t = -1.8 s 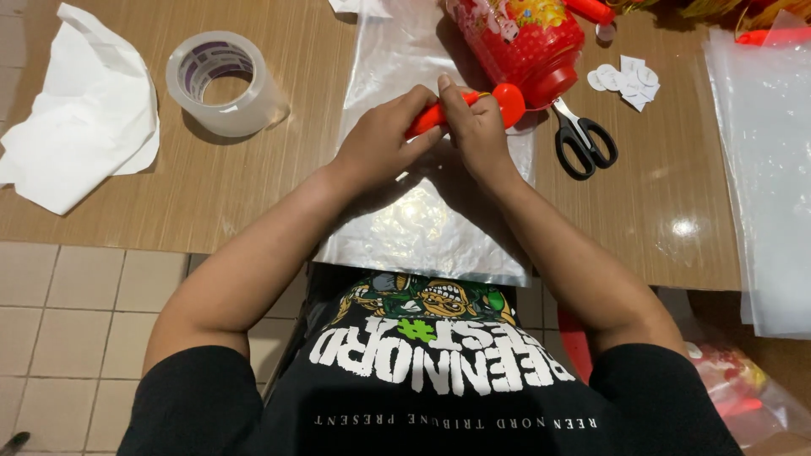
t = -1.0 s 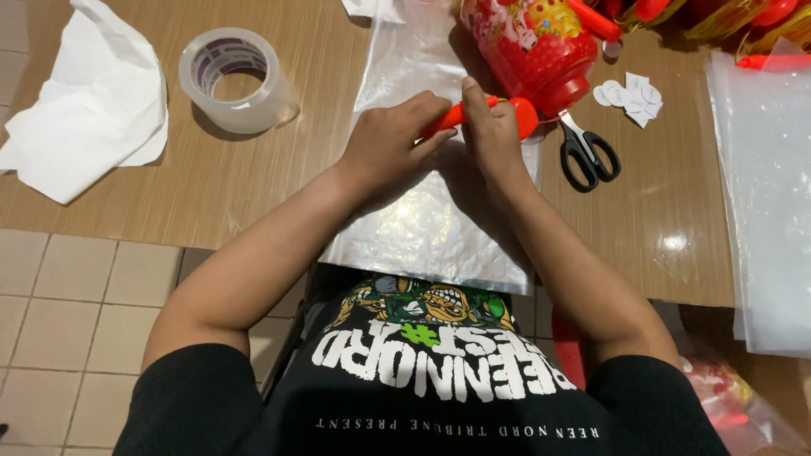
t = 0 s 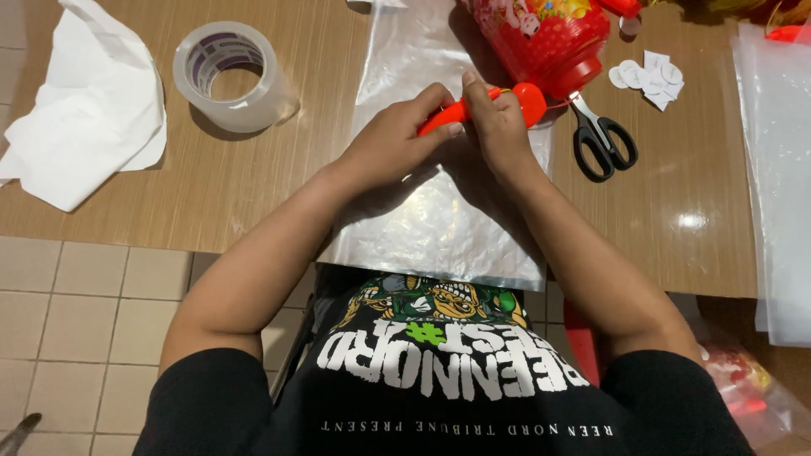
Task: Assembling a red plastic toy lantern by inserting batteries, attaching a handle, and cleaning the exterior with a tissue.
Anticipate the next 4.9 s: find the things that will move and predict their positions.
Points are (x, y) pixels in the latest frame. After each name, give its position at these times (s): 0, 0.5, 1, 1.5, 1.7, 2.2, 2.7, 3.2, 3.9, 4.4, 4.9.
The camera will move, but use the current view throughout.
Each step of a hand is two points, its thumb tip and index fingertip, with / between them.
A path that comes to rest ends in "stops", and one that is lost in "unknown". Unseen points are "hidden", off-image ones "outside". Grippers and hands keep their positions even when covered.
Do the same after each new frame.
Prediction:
red tube handle: (438, 122) (439, 125) (422, 142) (437, 127) (435, 123) (408, 156) (412, 95) (436, 113) (436, 101) (439, 93) (442, 95)
red handle cap with cord: (492, 95) (492, 98) (495, 97) (491, 99) (489, 99) (499, 93) (422, 93) stops
blue and silver battery: hidden hidden hidden hidden hidden (457, 127) (427, 54) (443, 73) (369, 26) (344, 40) (342, 50)
left hand: (458, 127)/(446, 131) (460, 135)/(449, 127) (458, 123)/(453, 142) (465, 152)/(455, 140) (472, 152)/(463, 135) (455, 130)/(460, 154) (433, 75)/(444, 63) (447, 93)/(463, 70) (363, 13)/(371, 3) (355, 40)/(348, 45) (346, 49)/(345, 50)
right hand: (468, 77)/(486, 117) (462, 80)/(484, 122) (463, 78)/(473, 130) (461, 79)/(475, 123) (456, 82)/(464, 126) (490, 59)/(498, 114) (436, 105)/(446, 136) (426, 139)/(419, 119) (425, 130)/(412, 102) (428, 122)/(417, 96) (442, 110)/(435, 90)

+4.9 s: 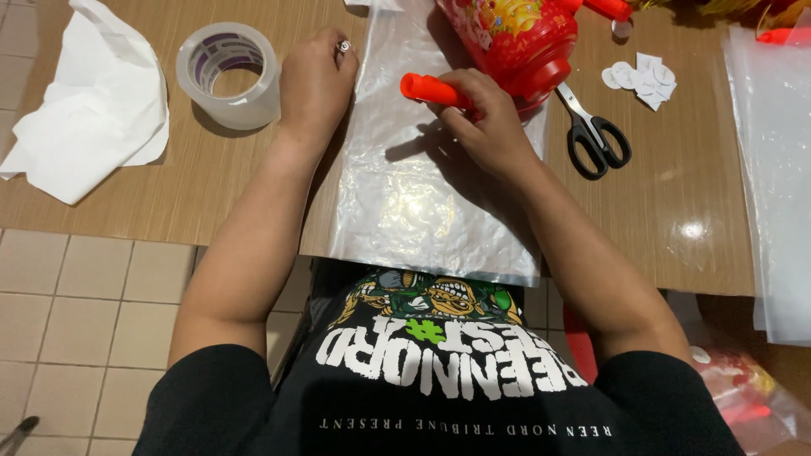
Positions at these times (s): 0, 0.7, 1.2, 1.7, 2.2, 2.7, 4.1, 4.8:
red tube handle: (438, 92) (471, 78) (482, 73) (523, 43) (499, 49) (482, 58) (404, 88) (406, 106)
red handle cap with cord: (416, 86) (416, 86) (416, 86) (416, 86) (416, 86) (416, 86) (439, 99) (445, 100)
blue and silver battery: hidden hidden (420, 106) (313, 7) (329, 51) (336, 51) (336, 58) (336, 58)
left hand: (346, 50)/(345, 52) (410, 57)/(425, 87) (424, 82)/(430, 100) outside/(320, 19) (338, 63)/(326, 60) (341, 60)/(330, 49) (417, 102)/(427, 65) (420, 131)/(428, 96)
right hand: (438, 107)/(432, 88) (479, 81)/(456, 59) (476, 79)/(462, 61) (511, 50)/(512, 28) (483, 53)/(485, 55) (465, 68)/(473, 73) (434, 118)/(435, 88) (443, 118)/(445, 92)

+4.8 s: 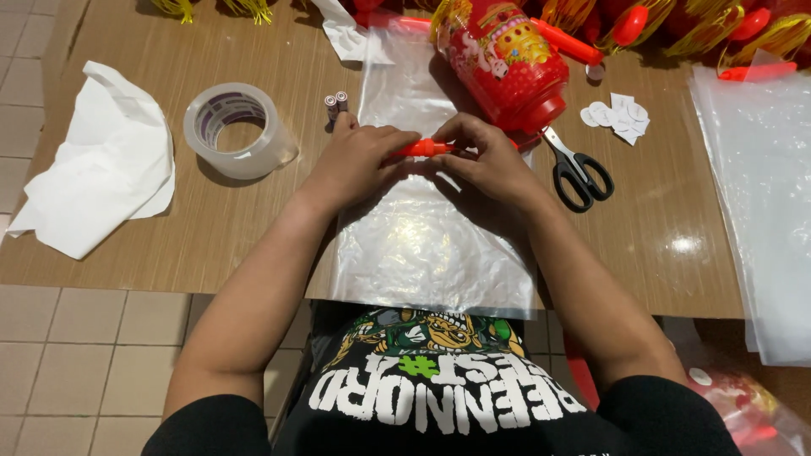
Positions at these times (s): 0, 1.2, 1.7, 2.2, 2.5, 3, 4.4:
red tube handle: (398, 151) (406, 155) (406, 160) (406, 166) (409, 166) (409, 166) (401, 159)
red handle cap with cord: (435, 148) (439, 151) (433, 158) (434, 163) (436, 165) (438, 161) (437, 158)
left hand: (412, 173)/(418, 141) (423, 165)/(426, 142) (424, 172)/(428, 147) (421, 179)/(423, 156) (424, 179)/(427, 157) (424, 176)/(429, 156) (427, 171)/(399, 160)
right hand: (433, 162)/(434, 138) (435, 154)/(431, 135) (437, 154)/(434, 159) (433, 165)/(430, 167) (435, 160)/(437, 171) (428, 164)/(434, 178) (428, 170)/(426, 154)

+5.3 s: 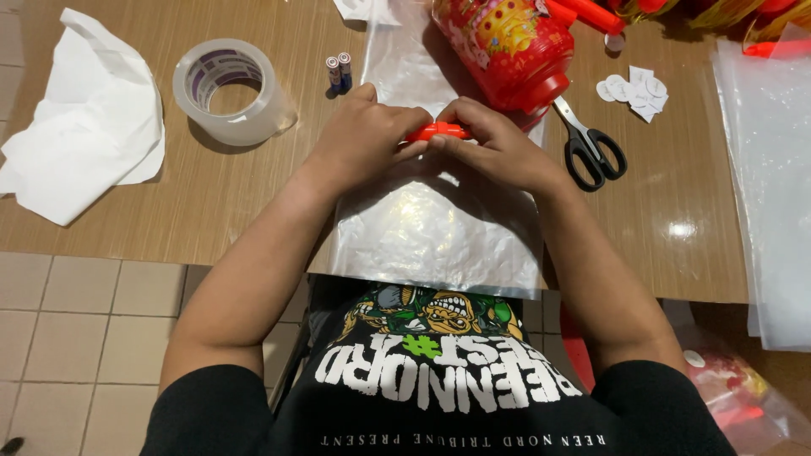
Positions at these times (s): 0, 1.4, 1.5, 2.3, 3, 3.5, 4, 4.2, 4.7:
red tube handle: (409, 133) (420, 140) (425, 142) (504, 31) (476, 49) (453, 82) (456, 122) (453, 134) (444, 124)
red handle cap with cord: (449, 132) (450, 136) (452, 137) (497, 104) (485, 107) (476, 121) (486, 127) stops
small crumpled white tissue: (364, 10) (364, 10) (364, 10) (364, 10) hidden hidden (465, 97) (449, 115) (414, 155)
left hand: (433, 143)/(410, 133) (439, 145)/(428, 131) (447, 138)/(430, 129) (381, 10)/outside unknown
right hand: (435, 140)/(435, 137) (438, 136)/(438, 155) (441, 133)/(441, 156) (481, 81)/(481, 78) (461, 93)/(470, 93) (447, 116)/(455, 108) (450, 141)/(450, 130) (449, 149)/(445, 142) (453, 146)/(454, 136)

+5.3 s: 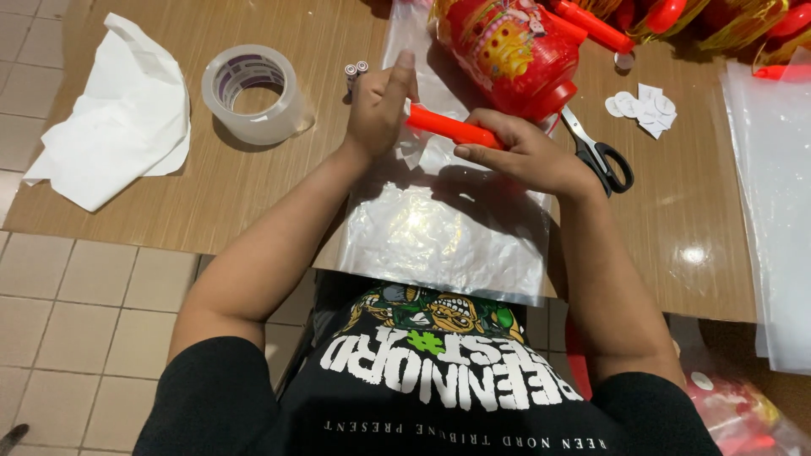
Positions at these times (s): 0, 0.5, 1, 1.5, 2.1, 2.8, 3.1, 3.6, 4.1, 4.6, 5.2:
red tube handle: (442, 125) (449, 129) (452, 149) (451, 121) (446, 132) (442, 139) (437, 122) (434, 100) (465, 110) (456, 144) (454, 174)
red handle cap with cord: (492, 141) (494, 138) (487, 149) (487, 119) (470, 132) (467, 136) (480, 115) (488, 89) (521, 87) (472, 85) (445, 105)
small crumpled white tissue: (411, 142) (410, 151) (427, 180) (441, 147) (445, 161) (447, 166) (431, 151) (408, 147) (441, 156) (437, 61) (472, 132)
left hand: (407, 58)/(414, 109) (433, 81)/(409, 117) (454, 121)/(431, 150) (452, 102)/(428, 120) (454, 107)/(440, 129) (454, 98)/(441, 132) (434, 80)/(413, 125) (418, 61)/(391, 110) (442, 83)/(426, 116) (423, 66)/(408, 54) (463, 99)/(473, 109)
right hand: (458, 151)/(464, 152) (459, 153)/(471, 137) (452, 168)/(454, 140) (472, 133)/(473, 114) (448, 150)/(458, 120) (446, 154)/(462, 128) (465, 133)/(479, 106) (474, 103)/(507, 94) (469, 95)/(458, 103) (450, 120)/(448, 119) (420, 163)/(457, 181)

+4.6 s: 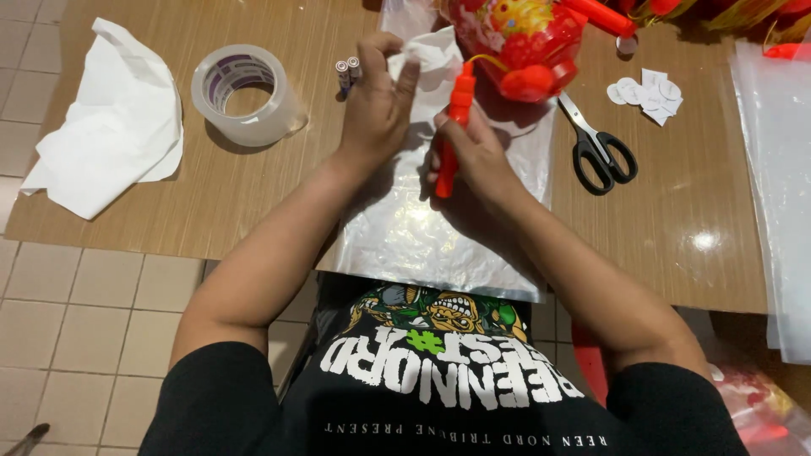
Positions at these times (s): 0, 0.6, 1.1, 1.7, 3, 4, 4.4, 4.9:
red tube handle: (451, 142) (449, 173) (432, 129) (425, 125) (455, 117) (448, 144) (450, 130) (462, 121)
red handle cap with cord: (465, 80) (438, 103) (403, 66) (393, 58) (442, 53) (413, 68) (422, 71) (432, 79)
small crumpled white tissue: (428, 57) (466, 129) (442, 89) (432, 80) (439, 83) (439, 92) (448, 91) (456, 96)
left hand: (412, 63)/(398, 51) (455, 96)/(467, 105) (416, 54)/(419, 73) (403, 51)/(413, 69) (420, 69)/(445, 40) (437, 70)/(441, 63) (448, 79)/(452, 62) (454, 90)/(454, 84)
right hand: (443, 117)/(442, 116) (414, 162)/(452, 180) (412, 148)/(432, 159) (412, 149)/(417, 154) (426, 129)/(445, 148) (420, 148)/(432, 157) (438, 143)/(434, 144) (456, 150)/(440, 122)

